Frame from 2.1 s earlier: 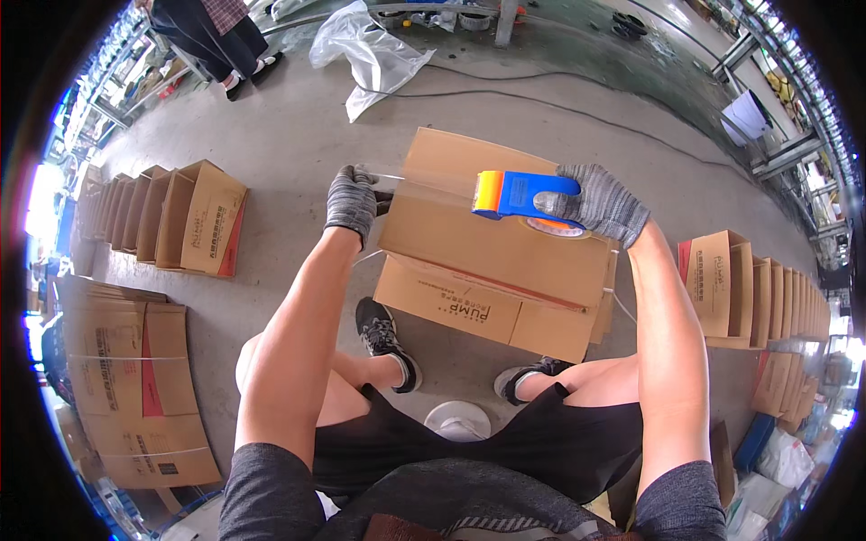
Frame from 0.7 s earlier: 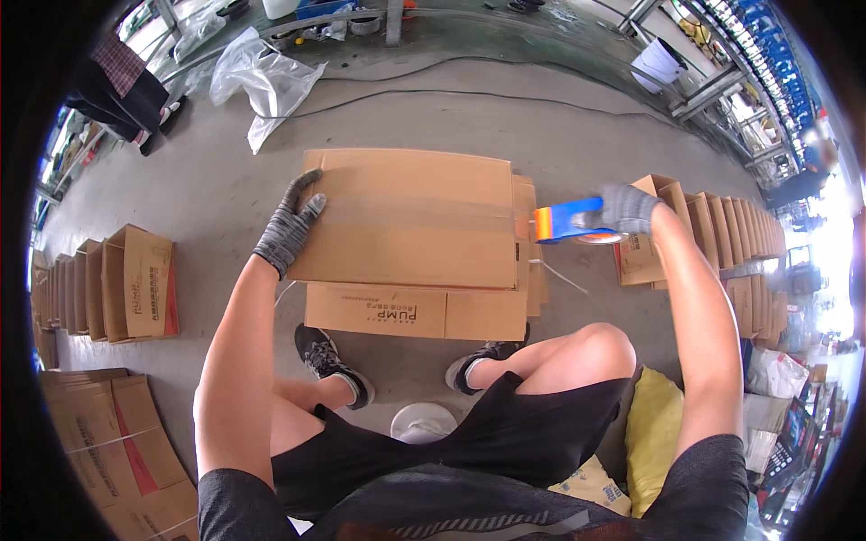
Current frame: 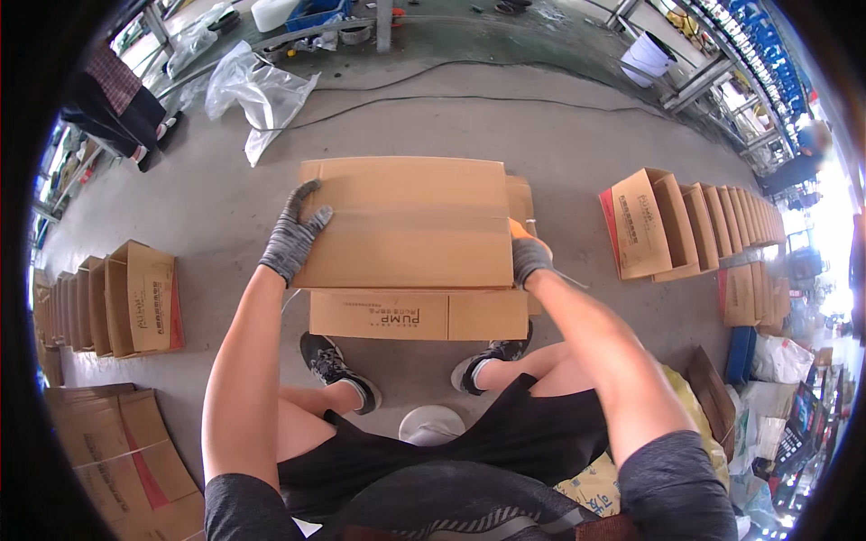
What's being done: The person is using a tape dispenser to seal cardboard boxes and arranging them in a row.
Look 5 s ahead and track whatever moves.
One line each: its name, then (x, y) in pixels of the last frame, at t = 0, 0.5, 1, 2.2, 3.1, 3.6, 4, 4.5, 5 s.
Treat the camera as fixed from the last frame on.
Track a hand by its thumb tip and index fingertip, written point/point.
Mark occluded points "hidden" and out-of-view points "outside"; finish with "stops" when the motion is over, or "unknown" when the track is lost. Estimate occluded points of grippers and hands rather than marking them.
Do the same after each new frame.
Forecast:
blue and orange tape dispenser: (521, 233) hidden hidden (516, 263) (516, 263) (516, 263) (508, 260) (512, 266) (509, 288)
brown cardboard box with red stripe: (405, 226) (398, 224) (408, 224) (650, 234) (650, 224) (658, 225) stops
brown cardboard box with red stripe: (419, 314) (419, 314) (419, 314) (419, 314) (419, 314) (419, 314) (429, 261) (380, 220) (338, 204)
row of interlocked cardboard boxes: (704, 223) (704, 223) (704, 223) (704, 223) (727, 216) (715, 223) (737, 233) stops
left hand: (334, 208)/(324, 184) (346, 205)/(335, 178) (326, 193)/(315, 187) (476, 248)/(470, 221) (321, 291)/(321, 275) (324, 280)/(318, 265) (312, 261)/(303, 251) (251, 202)/(248, 197) (203, 210)/(197, 183)
right hand: (507, 239)/(507, 235) (420, 156)/(427, 139) (498, 176)/(513, 154) (627, 290)/(650, 270) (599, 229)/(600, 213) (627, 223)/(632, 216) (525, 258)/(517, 243) (491, 266)/(499, 261) (491, 169)/(499, 129)

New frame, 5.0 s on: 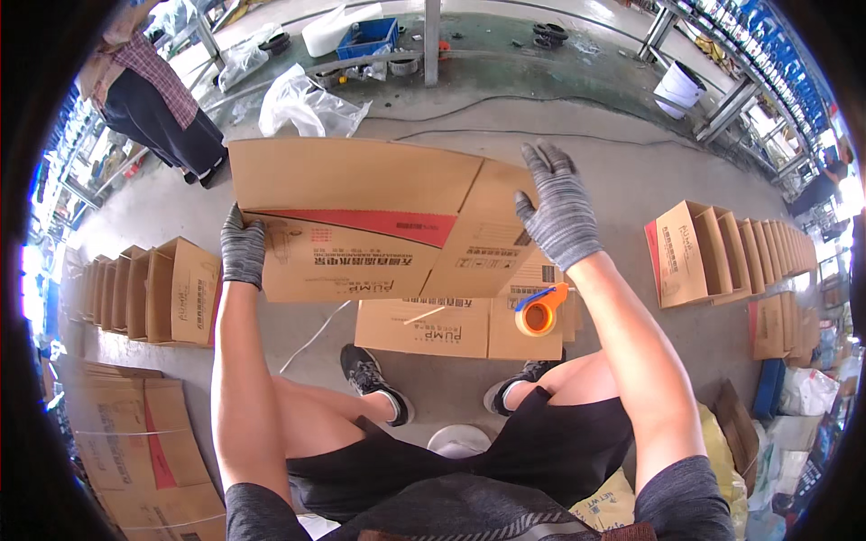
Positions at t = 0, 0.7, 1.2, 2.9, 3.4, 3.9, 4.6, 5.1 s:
blue and orange tape dispenser: (539, 311) (539, 311) (539, 311) (539, 311) (577, 264) (461, 203) (468, 220) (466, 219)
brown cardboard box with red stripe: (392, 223) (416, 195) (429, 224) (436, 249) (455, 245) (440, 250) (433, 248) (433, 248)
left hand: (256, 220)/(252, 195) (289, 228)/(276, 190) (344, 261)/(346, 224) (343, 239)/(336, 211) (378, 225)/(373, 198) (348, 238)/(342, 211) (421, 227)/(444, 243) (426, 222)/(435, 232)
right hand: (524, 200)/(530, 164) (558, 191)/(548, 179) (496, 238)/(478, 205) (532, 249)/(533, 239) (584, 255)/(584, 251) (504, 187)/(489, 175) (510, 212)/(497, 205) (505, 212)/(495, 204)

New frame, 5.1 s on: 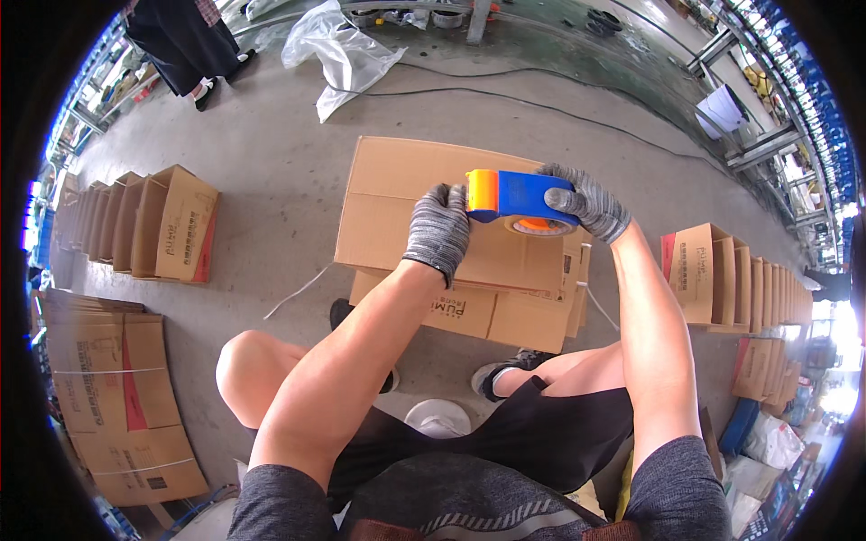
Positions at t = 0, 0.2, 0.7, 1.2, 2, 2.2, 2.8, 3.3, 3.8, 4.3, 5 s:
blue and orange tape dispenser: (521, 199) (509, 193) (477, 194) (485, 194) (591, 230) (583, 228) (566, 250) (554, 284) stops
brown cardboard box with red stripe: (457, 216) (457, 216) (450, 216) (454, 219) (455, 216) (456, 217) (459, 214) (451, 218) (466, 218) (510, 131) (688, 301)
left hand: (454, 186)/(461, 199) (357, 166)/(356, 180) (351, 200)/(351, 211) (367, 173)/(375, 165) (377, 192)/(370, 165) (377, 194)/(368, 165) (373, 196)/(363, 166) (385, 197)/(370, 167) (391, 203)/(371, 158) (278, 107)/(331, 99) (619, 277)/(614, 251)
right hand: (549, 196)/(534, 183) (533, 199)/(530, 186) (498, 198)/(514, 187) (503, 194)/(518, 191) (597, 236)/(616, 229) (578, 237)/(594, 227) (546, 273)/(554, 268) (560, 177)/(561, 175) (533, 186)/(549, 162) (718, 174)/(664, 151) (672, 381)/(670, 381)

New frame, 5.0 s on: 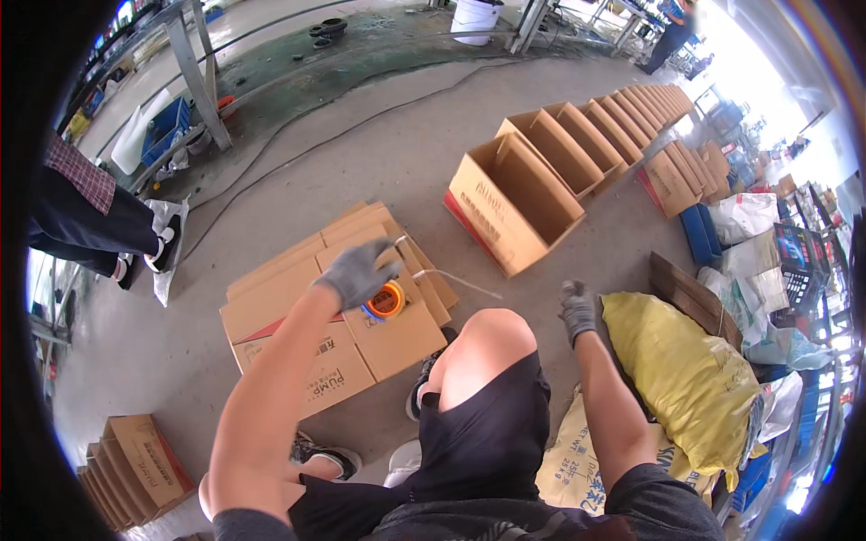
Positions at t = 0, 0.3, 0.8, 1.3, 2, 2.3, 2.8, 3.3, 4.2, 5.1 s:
blue and orange tape dispenser: (382, 299) (382, 299) (382, 299) (363, 292) (367, 293) (372, 290) (383, 317) (357, 335) stops
brown cardboard box with red stripe: (548, 153) (548, 153) (527, 159) stops
brown cardboard box with red stripe: (514, 203) (504, 198) (487, 196) (474, 202) stops
brown cardboard box with red stripe: (338, 325) (338, 325) (338, 325) (318, 336) (313, 338) (314, 338) (213, 329) (214, 339) (235, 324) (259, 342)
row of interlocked cardboard boxes: (622, 124) (622, 124) (593, 124) stops
left hand: (389, 268)/(378, 246) (271, 369)/(263, 343) (240, 387)/(231, 378) (243, 380)/(239, 376) (234, 376)/(230, 373) (232, 365)/(228, 363) (129, 376)/(118, 359) (132, 389)/(120, 371) (186, 396)/(183, 374) (203, 381)/(177, 353)
right hand: (561, 278)/(564, 277) (522, 248)/(521, 221) (499, 216)/(494, 205) (380, 323)/(366, 313) (372, 318)/(369, 315) (370, 312)/(370, 308) (356, 293)/(359, 284) (302, 261)/(278, 219) (285, 299)/(263, 286) (307, 293)/(288, 273)

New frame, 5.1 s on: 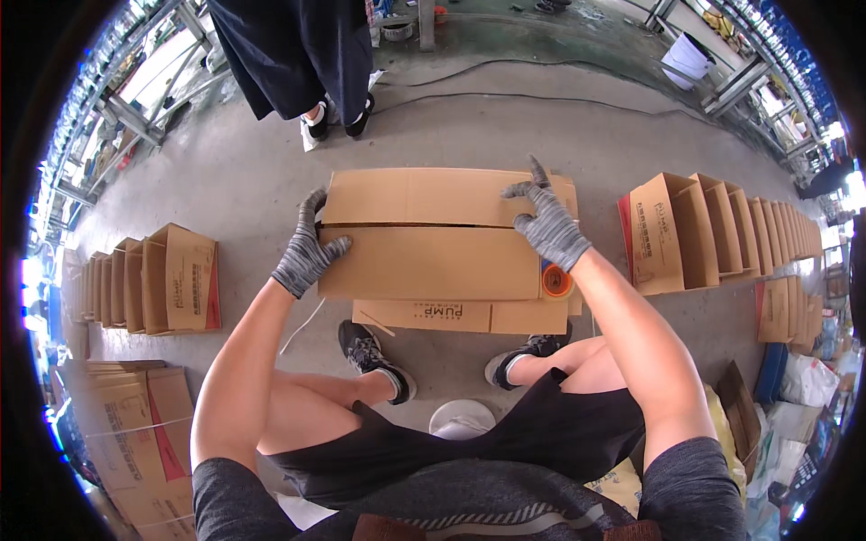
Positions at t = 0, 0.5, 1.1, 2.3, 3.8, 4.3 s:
blue and orange tape dispenser: (556, 280) (556, 280) (568, 254) (494, 216) (449, 216) (629, 223)
left hand: (349, 236)/(332, 194) (345, 219)/(341, 190) (347, 216)/(345, 190) (387, 204)/(396, 219) (352, 205)/(360, 194) (357, 207)/(354, 190)
right hand: (515, 219)/(507, 191) (505, 204)/(514, 177) (538, 270)/(540, 263) (513, 201)/(524, 208) (466, 218)/(496, 206) (640, 227)/(651, 220)

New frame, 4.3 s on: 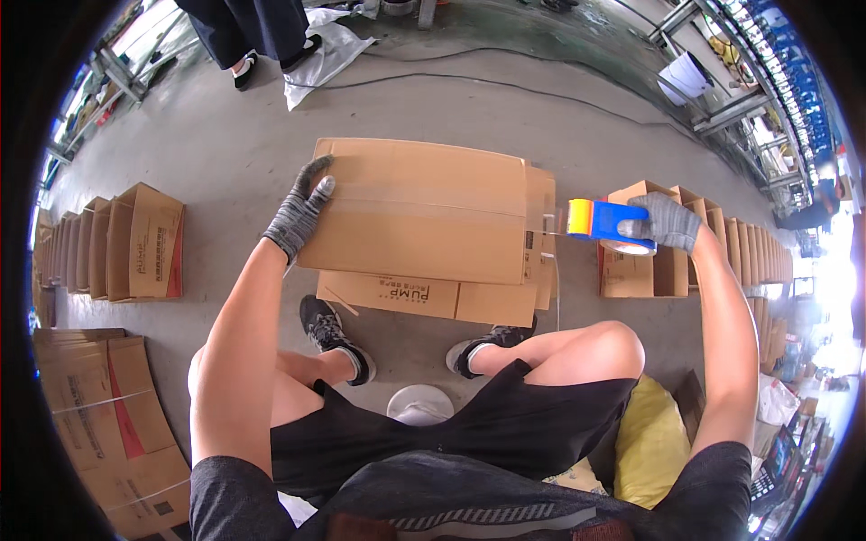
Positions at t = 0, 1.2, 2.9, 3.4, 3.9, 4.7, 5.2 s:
blue and orange tape dispenser: (612, 225) (526, 239) (526, 239) (526, 239) (526, 239) (514, 227) (535, 248)
brown cardboard box with red stripe: (694, 216) (694, 216) (694, 216) (643, 245) (731, 264) (699, 240) (699, 240)
brown cardboard box with red stripe: (641, 257) (641, 257) (641, 257) (582, 241) (689, 253) (648, 231) (648, 231)
brown cardboard box with red stripe: (417, 212) (403, 210) (630, 248) (579, 241) (688, 254) (648, 231) (648, 231)
flattened cardboard box with red stripe: (426, 298) (426, 298) (426, 298) (426, 298) (426, 298) (432, 243) (392, 174)
row of interlocked cardboard boxes: (748, 253) (748, 253) (748, 253) (711, 244) (767, 267) (749, 245) (749, 245)
left hand: (333, 177)/(331, 159) (341, 199)/(325, 165) (505, 227)/(501, 201) (379, 232)/(381, 206) (345, 235)/(343, 212) (324, 226)/(320, 219) (269, 142)/(269, 131)
right hand: (623, 230)/(632, 224) (527, 184)/(536, 190) (606, 318)/(601, 312) (545, 243)/(545, 232) (595, 218)/(591, 224) (499, 262)/(497, 250) (518, 261)/(520, 255)

